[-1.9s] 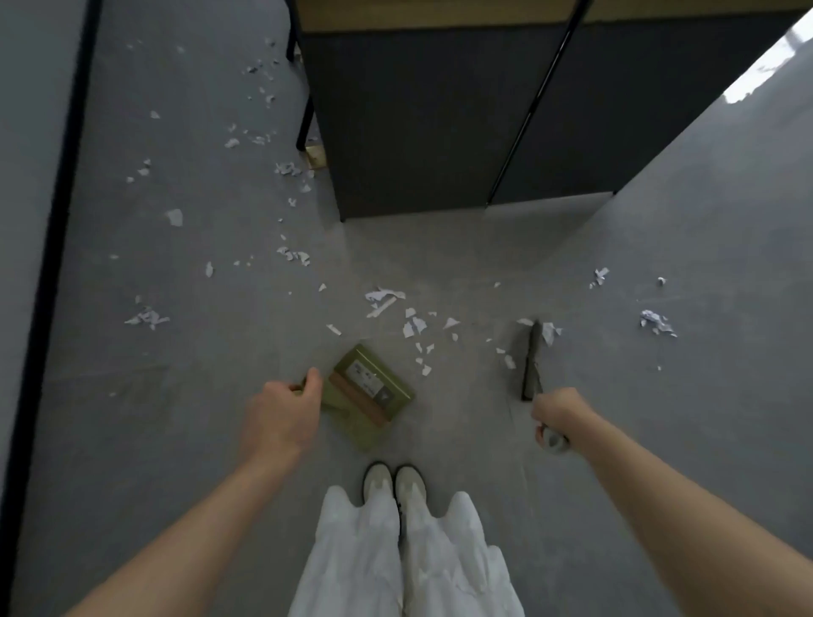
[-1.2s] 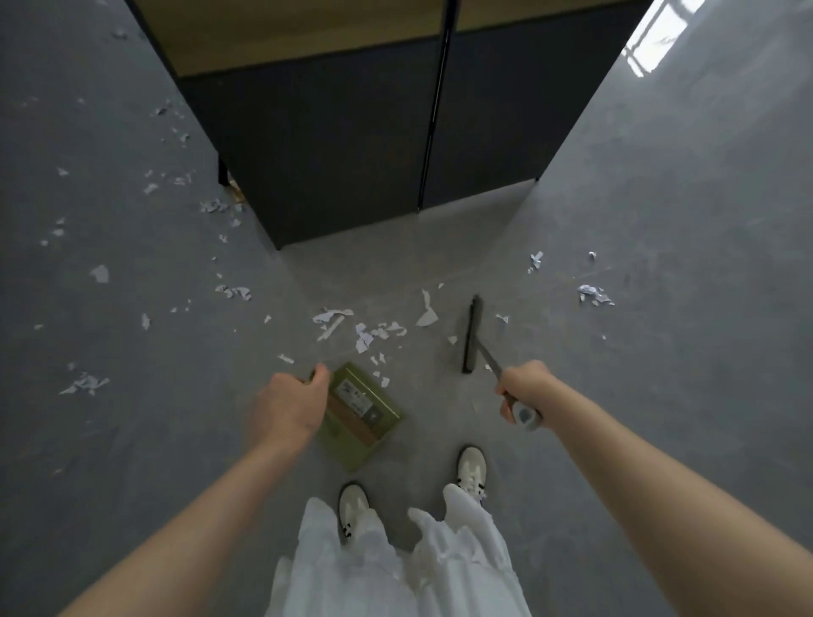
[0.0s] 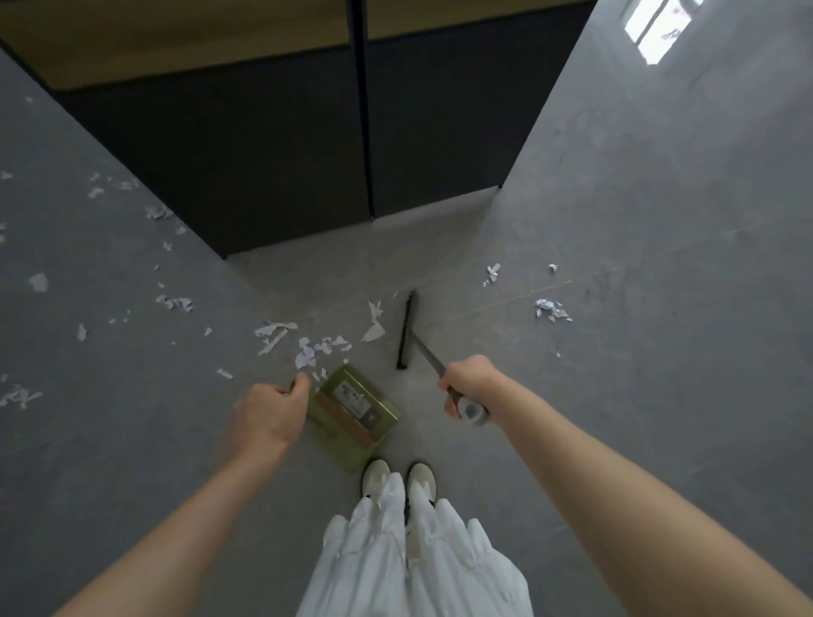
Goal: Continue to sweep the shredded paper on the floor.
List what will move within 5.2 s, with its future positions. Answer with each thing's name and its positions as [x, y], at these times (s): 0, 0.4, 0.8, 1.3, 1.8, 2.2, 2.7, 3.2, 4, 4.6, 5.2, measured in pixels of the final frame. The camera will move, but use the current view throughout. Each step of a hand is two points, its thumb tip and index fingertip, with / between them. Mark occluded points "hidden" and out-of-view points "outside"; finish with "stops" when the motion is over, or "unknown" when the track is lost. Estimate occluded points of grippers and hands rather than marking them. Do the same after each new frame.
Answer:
green long-handled dustpan: [349, 416] [425, 364] [502, 335] [524, 329] [533, 322] [531, 311] [492, 336] [407, 431] [246, 613] [249, 505] [228, 464]
gray broom: [429, 357] [581, 325] [655, 317] [609, 281] [641, 247] [645, 241] [572, 246] [482, 302] [321, 437] [400, 317] [338, 294]
pile of white paper scraps: [305, 346] [305, 346] [305, 346] [305, 346] [305, 346] [305, 346] [305, 346] [305, 346] [290, 380] [283, 365] [283, 365]
left hand: [300, 373]/[297, 421] [375, 326]/[377, 370] [433, 310]/[447, 349] [461, 307]/[475, 348] [472, 299]/[480, 341] [465, 296]/[482, 331] [419, 330]/[439, 362] [319, 449]/[351, 491] outside [127, 553]/[162, 582] [133, 494]/[157, 540]
right hand: [449, 385]/[452, 394] [584, 357]/[581, 358] [653, 341]/[646, 341] [621, 312]/[626, 309] [649, 273]/[649, 270] [659, 266]/[659, 269] [589, 273]/[592, 273] [506, 335]/[509, 332] [362, 442]/[354, 442] [410, 341]/[412, 344] [356, 326]/[351, 323]

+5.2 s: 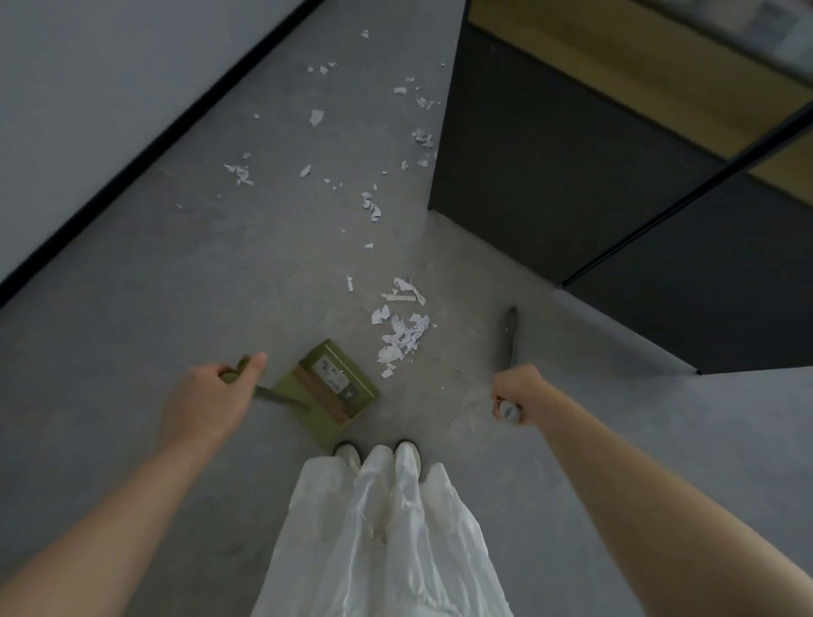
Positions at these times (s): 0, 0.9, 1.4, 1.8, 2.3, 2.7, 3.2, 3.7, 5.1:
green long-handled dustpan: [324, 393] [264, 389] [252, 373] [261, 348] [265, 331] [264, 329] [257, 342] [245, 365] [162, 448]
gray broom: [511, 356] [394, 385] [347, 318] [393, 286] [362, 282] [349, 304] [313, 341] [307, 330] [260, 366]
pile of white paper scraps: [401, 331] [401, 331] [352, 295] [317, 274] [306, 267] [296, 276] [263, 313] [250, 343] [171, 425]
left hand: [262, 350]/[244, 393] [229, 355]/[200, 385] [210, 353]/[195, 364] [212, 337]/[198, 350] [216, 325]/[203, 336] [211, 338]/[199, 349] [215, 345]/[204, 354] [191, 368]/[184, 379] [70, 496]/[50, 512]
right hand: [496, 393]/[498, 390] [387, 383]/[380, 376] [359, 343]/[356, 334] [388, 317]/[390, 320] [377, 317]/[377, 327] [370, 341]/[377, 348] [346, 382]/[349, 385] [342, 366]/[346, 376] [291, 387]/[292, 400]

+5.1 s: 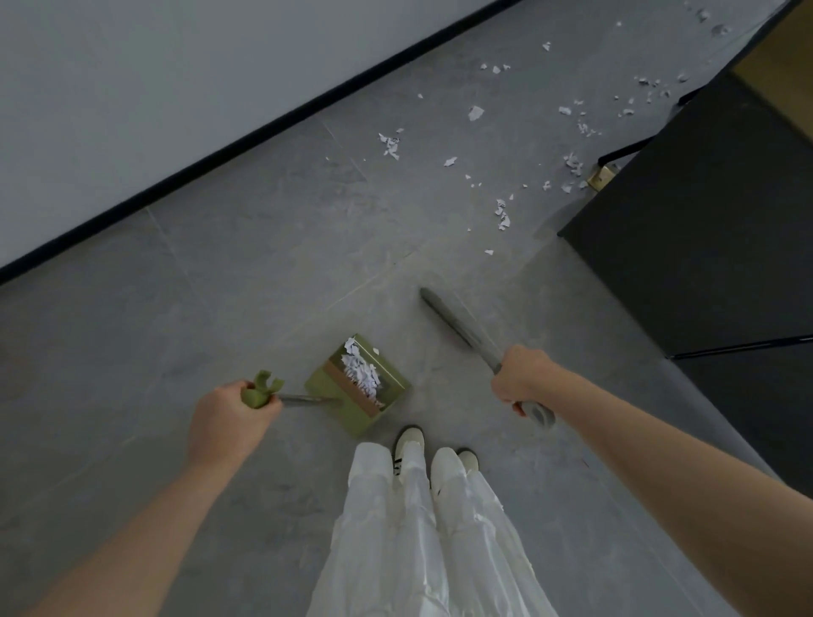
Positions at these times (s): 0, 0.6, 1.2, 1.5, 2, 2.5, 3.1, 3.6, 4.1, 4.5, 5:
green long-handled dustpan: [353, 388] [333, 411] [341, 388] [354, 332] [395, 208] [417, 97] [378, 14] [337, 14] [288, 21] [291, 16] outside
gray broom: [480, 350] [400, 418] [428, 372] [469, 313] [553, 237] [542, 159] [484, 29] outside outside outside outside
pile of white paper scraps: [361, 370] [341, 393] [343, 368] [357, 312] [393, 198] [414, 94] [377, 12] [334, 10] [287, 13] [289, 7] outside
small cluster of white paper scraps: [390, 145] [390, 145] [390, 145] [390, 145] [390, 145] [390, 145] [390, 145] [390, 145] [390, 145] [390, 145] outside
left hand: [275, 402]/[262, 410] [277, 418]/[263, 426] [288, 365]/[281, 384] [299, 315]/[293, 335] [349, 195]/[340, 213] [360, 81]/[351, 104] [328, 12]/[323, 21] [280, 10]/[279, 29] [232, 28]/[230, 42] [235, 21]/[232, 31] outside
right hand: [503, 380]/[510, 395] [440, 469]/[437, 476] [481, 408]/[482, 419] [511, 349]/[516, 341] [566, 250]/[569, 242] [557, 159]/[562, 144] [498, 43]/[498, 33] [449, 19]/[453, 12] [376, 3]/[381, 8] outside outside

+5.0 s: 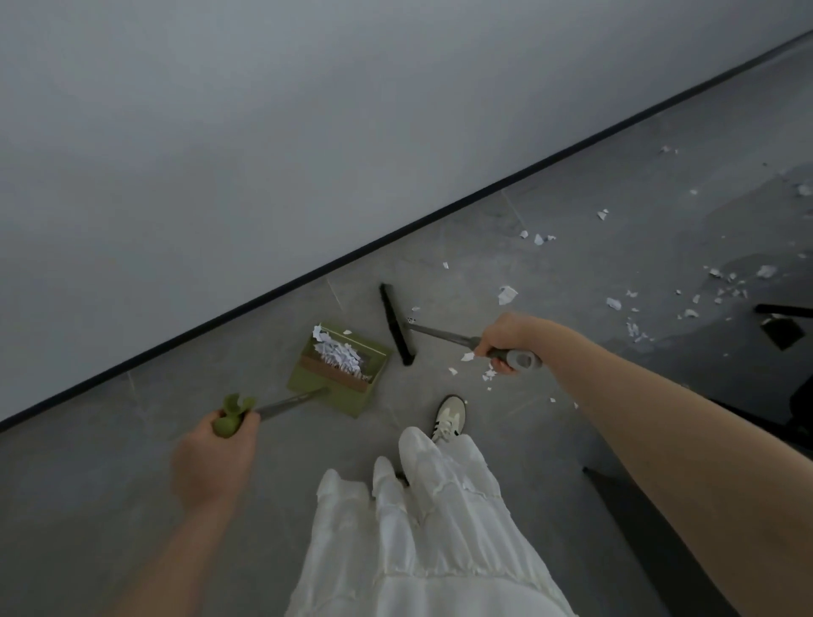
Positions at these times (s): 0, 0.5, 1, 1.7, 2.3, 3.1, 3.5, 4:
green long-handled dustpan: [337, 371] [411, 275] [421, 196] [499, 170] [576, 167] [563, 133] [586, 104] [604, 74]
gray broom: [441, 335] [520, 263] [493, 212] [608, 186] [656, 211] [658, 198] [591, 208] [523, 211]
pile of white paper scraps: [338, 354] [415, 258] [427, 183] [506, 159] [587, 158] [571, 121] [599, 92] [616, 61]
small cluster of white paper scraps: [413, 319] [510, 241] [536, 181] [575, 191] [605, 202] stops
left hand: [250, 412]/[241, 437] [335, 292]/[325, 311] [355, 198]/[344, 209] [440, 156]/[431, 162] [514, 145]/[505, 151] [501, 104]/[487, 119] [530, 77]/[513, 94] [540, 57]/[524, 70]
right hand: [484, 354]/[493, 355] [542, 288]/[546, 293] [521, 242]/[528, 249] [633, 214]/[646, 203] [701, 244]/[706, 251] [690, 218]/[704, 222] [643, 230]/[650, 234] [554, 244]/[566, 235]

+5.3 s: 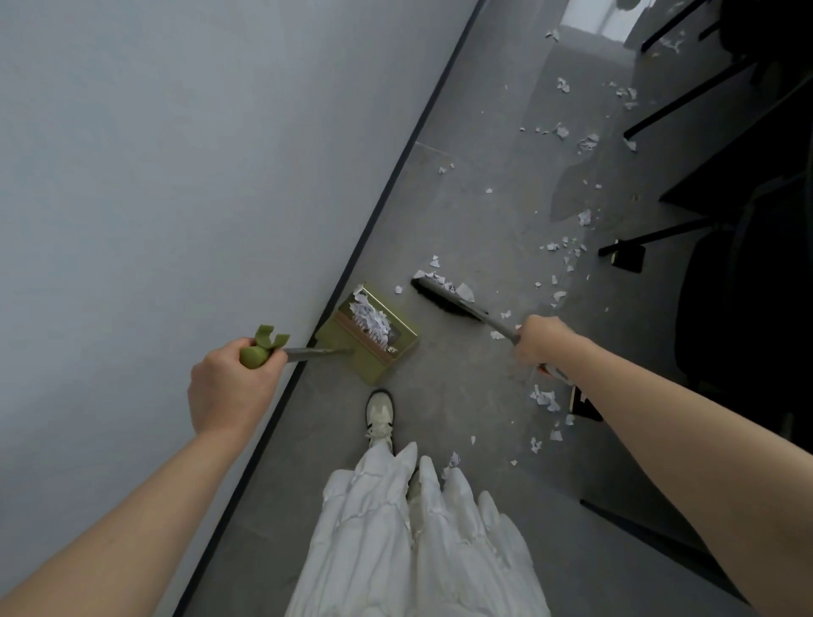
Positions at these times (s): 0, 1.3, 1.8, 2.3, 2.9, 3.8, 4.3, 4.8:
green long-handled dustpan: [365, 336] [375, 241] [432, 201] [459, 178] [463, 163] [460, 54] [449, 45] [453, 49]
gray broom: [480, 315] [467, 220] [534, 189] [547, 179] [557, 143] [553, 72] [525, 33] [536, 25]
pile of white paper scraps: [371, 321] [377, 228] [435, 189] [462, 166] [467, 151] [462, 43] [451, 36] [454, 39]
small cluster of white paper scraps: [442, 282] [449, 190] [449, 190] [514, 146] [520, 100] [501, 44] [482, 14] [479, 23]
left hand: [282, 343]/[273, 365] [316, 239]/[308, 255] [381, 193]/[374, 207] [403, 173]/[395, 187] [412, 149]/[407, 162] [417, 38]/[409, 48] [415, 30]/[410, 39] [415, 37]/[410, 45]
right hand: [526, 345]/[527, 343] [517, 237]/[520, 241] [584, 201]/[582, 214] [596, 197]/[591, 203] [596, 167]/[589, 178] [566, 85]/[566, 77] [545, 47]/[549, 41] [546, 43]/[544, 56]

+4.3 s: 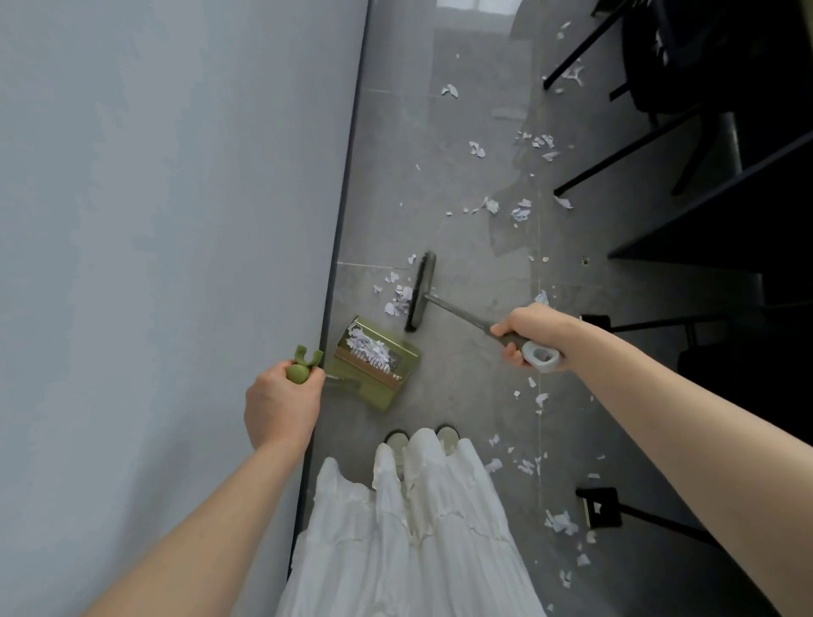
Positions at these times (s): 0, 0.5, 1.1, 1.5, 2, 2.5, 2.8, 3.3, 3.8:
green long-handled dustpan: [370, 365] [374, 346] [370, 354] [368, 367] [372, 375] [370, 377] [365, 361] [372, 250] [422, 102]
gray broom: [465, 317] [471, 278] [438, 339] [452, 341] [469, 362] [456, 378] [478, 354] [497, 290] [515, 191]
pile of white paper scraps: [368, 349] [371, 330] [367, 336] [368, 350] [371, 358] [370, 360] [363, 343] [371, 232] [420, 84]
small cluster of white paper scraps: [400, 299] [395, 283] [380, 329] [378, 349] [382, 356] [381, 359] [375, 341] [380, 237] [423, 101]
left hand: [318, 363]/[313, 380] [318, 348]/[315, 366] [319, 364]/[316, 380] [328, 377]/[323, 395] [331, 395]/[328, 412] [332, 382]/[331, 404] [306, 349]/[310, 372] [312, 242]/[316, 263] [358, 100]/[363, 120]
right hand: [498, 335]/[502, 334] [492, 306]/[494, 321] [507, 372]/[504, 373] [533, 377]/[524, 382] [523, 400]/[519, 405] [521, 413]/[522, 429] [528, 386]/[534, 411] [560, 317]/[560, 321] [574, 202]/[570, 202]

